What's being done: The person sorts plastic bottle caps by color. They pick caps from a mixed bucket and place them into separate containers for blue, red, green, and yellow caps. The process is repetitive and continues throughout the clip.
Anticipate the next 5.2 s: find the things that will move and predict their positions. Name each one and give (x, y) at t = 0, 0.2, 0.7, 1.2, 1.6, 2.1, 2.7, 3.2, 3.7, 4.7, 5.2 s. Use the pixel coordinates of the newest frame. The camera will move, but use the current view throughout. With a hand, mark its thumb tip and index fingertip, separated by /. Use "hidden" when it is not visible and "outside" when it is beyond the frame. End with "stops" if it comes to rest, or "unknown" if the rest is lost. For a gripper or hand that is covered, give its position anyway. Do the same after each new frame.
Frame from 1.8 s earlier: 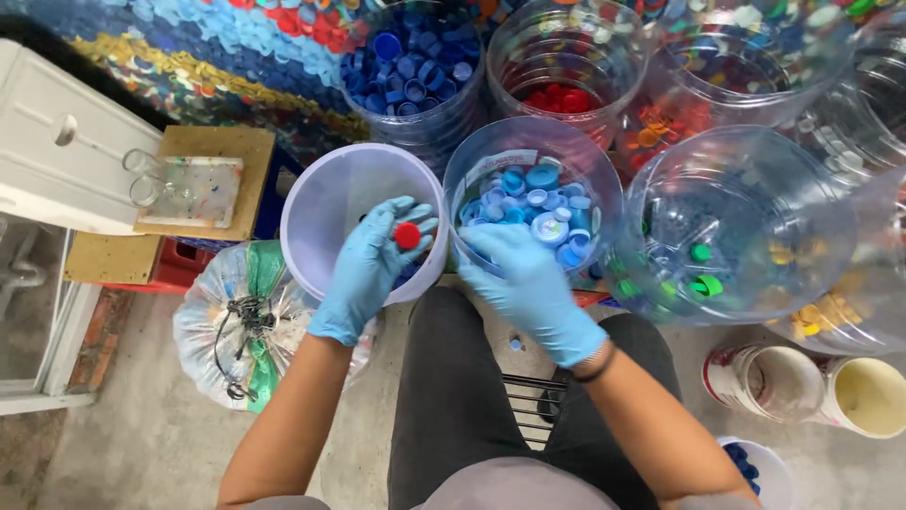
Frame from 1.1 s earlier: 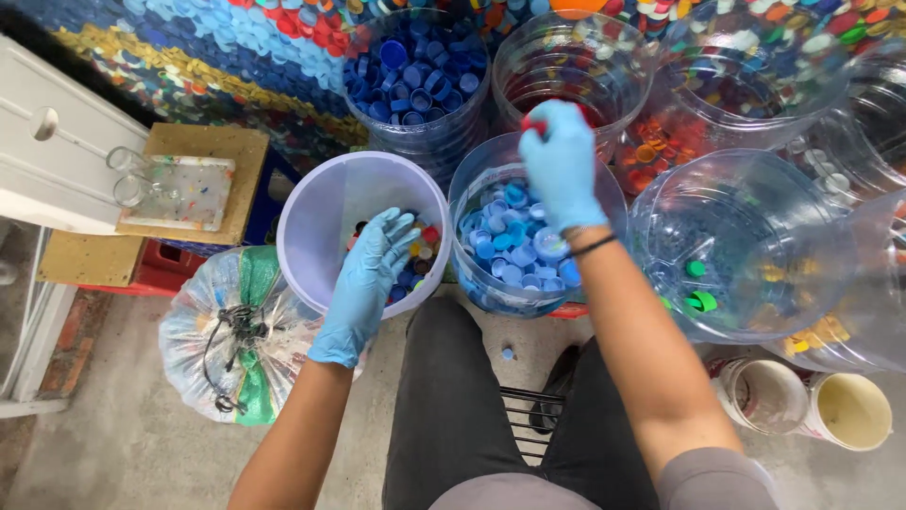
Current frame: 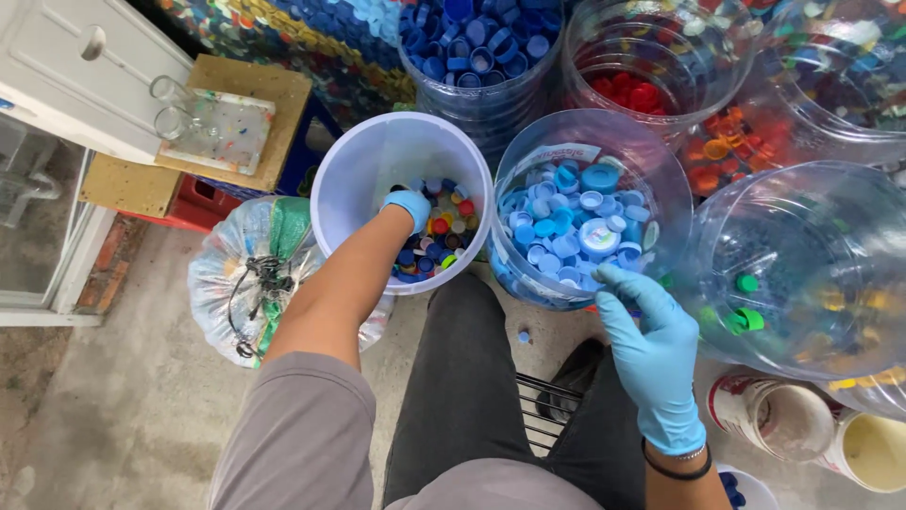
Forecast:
left hand: (418, 225)/(415, 214) (413, 223)/(411, 207) (457, 207)/(452, 195) (474, 202)/(464, 206) (459, 198)/(445, 212) (567, 211)/(556, 187) (420, 216)/(412, 205) (409, 232)/(416, 229) (418, 216)/(408, 225) (393, 166)/(387, 178) (392, 255)/(398, 240)
right hand: (601, 294)/(604, 270) (603, 303)/(603, 278) (607, 308)/(609, 283) (609, 308)/(611, 284) (614, 311)/(617, 285) (607, 323)/(612, 298) (612, 328)/(615, 301) (613, 318)/(614, 293) (610, 322)/(609, 297) (613, 330)/(614, 303) (612, 330)/(613, 301)

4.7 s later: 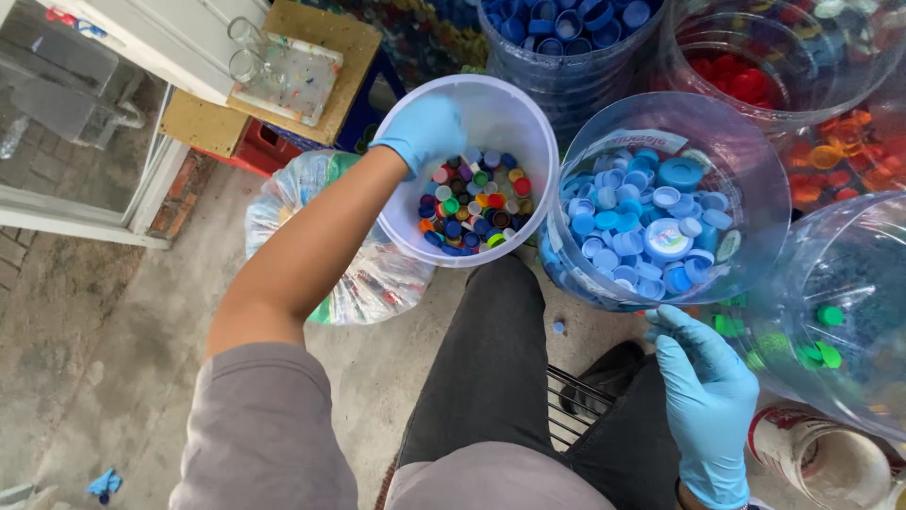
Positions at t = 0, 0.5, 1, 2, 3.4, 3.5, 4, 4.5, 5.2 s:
left hand: (453, 131)/(445, 143) (439, 223)/(446, 209) (471, 184)/(454, 193) unknown
right hand: (664, 340)/(670, 311) (663, 340)/(670, 310) (665, 344)/(672, 315) (668, 352)/(673, 323) (657, 346)/(660, 319) (656, 348)/(658, 321) (662, 353)/(665, 326) (659, 353)/(662, 326) (653, 349)/(655, 321)

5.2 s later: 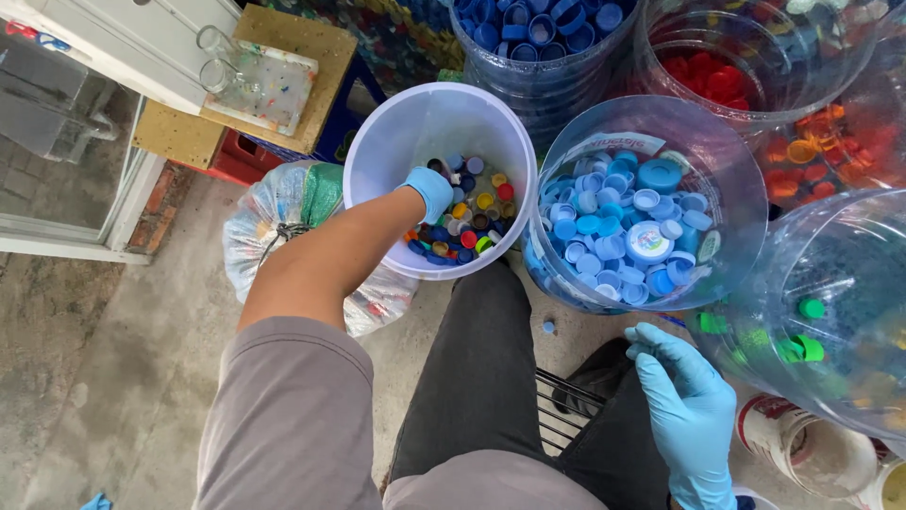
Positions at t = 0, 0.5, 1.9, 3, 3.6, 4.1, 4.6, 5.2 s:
left hand: (432, 218)/(433, 209) (447, 198)/(443, 189) (451, 164)/(451, 162) (471, 173)/(463, 171) (465, 172)/(474, 143) unknown
right hand: (641, 357)/(642, 329) (636, 356)/(636, 329) (905, 366)/outside (890, 439)/(892, 405) (684, 363)/(703, 330) (630, 374)/(638, 338) (623, 373)/(628, 341) (634, 373)/(642, 337)

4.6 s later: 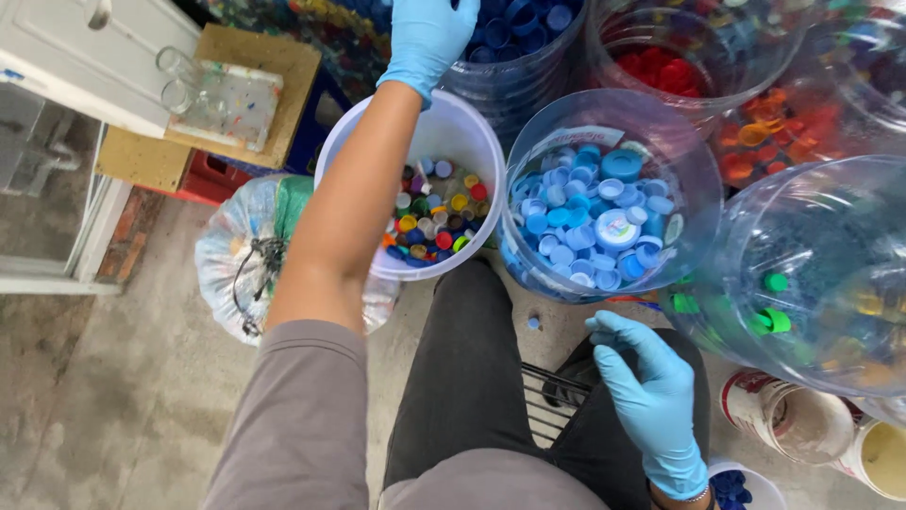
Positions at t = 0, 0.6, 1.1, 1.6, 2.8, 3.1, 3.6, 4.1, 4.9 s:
left hand: (456, 4)/(452, 11) (406, 211)/(419, 192) (412, 206)/(420, 192) (400, 200)/(402, 193) (620, 325)/(638, 314) (468, 200)/(475, 183) (444, 226)/(467, 181) (447, 208)/(465, 186) (464, 187)/(473, 178)
right hand: (599, 347)/(602, 315) (610, 345)/(614, 311) (613, 343)/(617, 311) (613, 350)/(615, 317) (600, 311)/(610, 278) (578, 321)/(578, 278) (580, 325)/(571, 294) (581, 326)/(572, 299) (585, 325)/(575, 300)

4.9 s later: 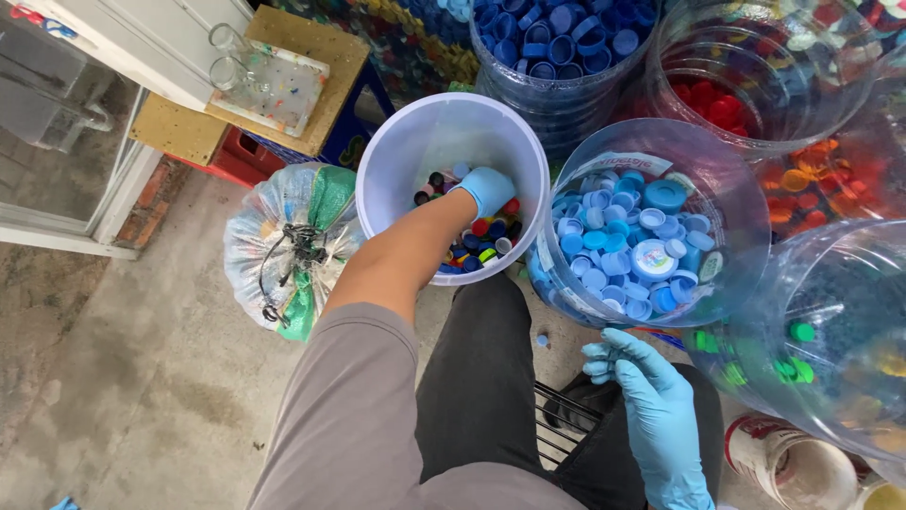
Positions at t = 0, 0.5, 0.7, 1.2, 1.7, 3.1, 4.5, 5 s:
yellow bottle cap: hidden hidden (552, 278) (668, 378) outside hidden hidden hidden
left hand: (496, 200)/(506, 192) (490, 210)/(494, 214) (545, 285)/(557, 268) (644, 366)/(644, 328) (503, 270)/(503, 256) (449, 232)/(449, 222) (459, 219)/(467, 220) (445, 241)/(436, 224)
right hand: (617, 360)/(608, 333) (602, 365)/(612, 325) (573, 360)/(605, 313) (672, 393)/(696, 357) outside (602, 348)/(609, 315) (865, 312)/outside outside

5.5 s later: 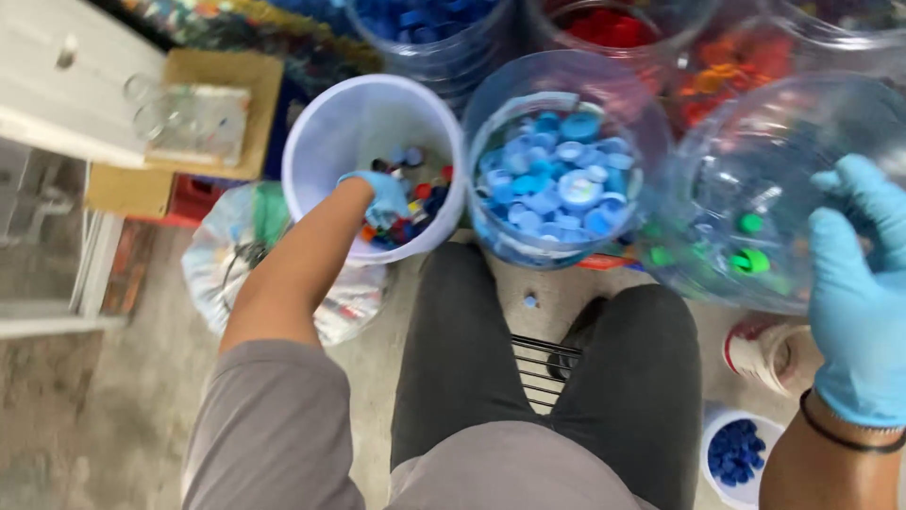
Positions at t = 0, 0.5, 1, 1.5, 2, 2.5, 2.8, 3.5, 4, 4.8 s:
red bottle cap: hidden (403, 162) (402, 154) (549, 41) (628, 25) hidden hidden hidden hidden hidden
white bottle cap: hidden hidden hidden (385, 175) (386, 184) (445, 175) (478, 167) (505, 200) (635, 221) hidden
translucent bottle cap: hidden hidden hidden (398, 205) (405, 200) (464, 188) (504, 177) outside hidden hidden
left hand: (415, 204)/(408, 222) (402, 161)/(407, 167) (393, 150)/(402, 147) (387, 174)/(400, 176) (382, 181)/(404, 182) (431, 172)/(447, 171) (464, 168)/(481, 165) (497, 203)/(515, 199) (632, 230)/(644, 219) (437, 241)/(450, 226)
right hand: (826, 217)/(848, 172) (531, 220)/(529, 181) (395, 157)/(393, 135) (552, 48)/(538, 33) outside (463, 201)/(447, 155) (512, 190)/(508, 155) outside (688, 240)/(674, 189) outside

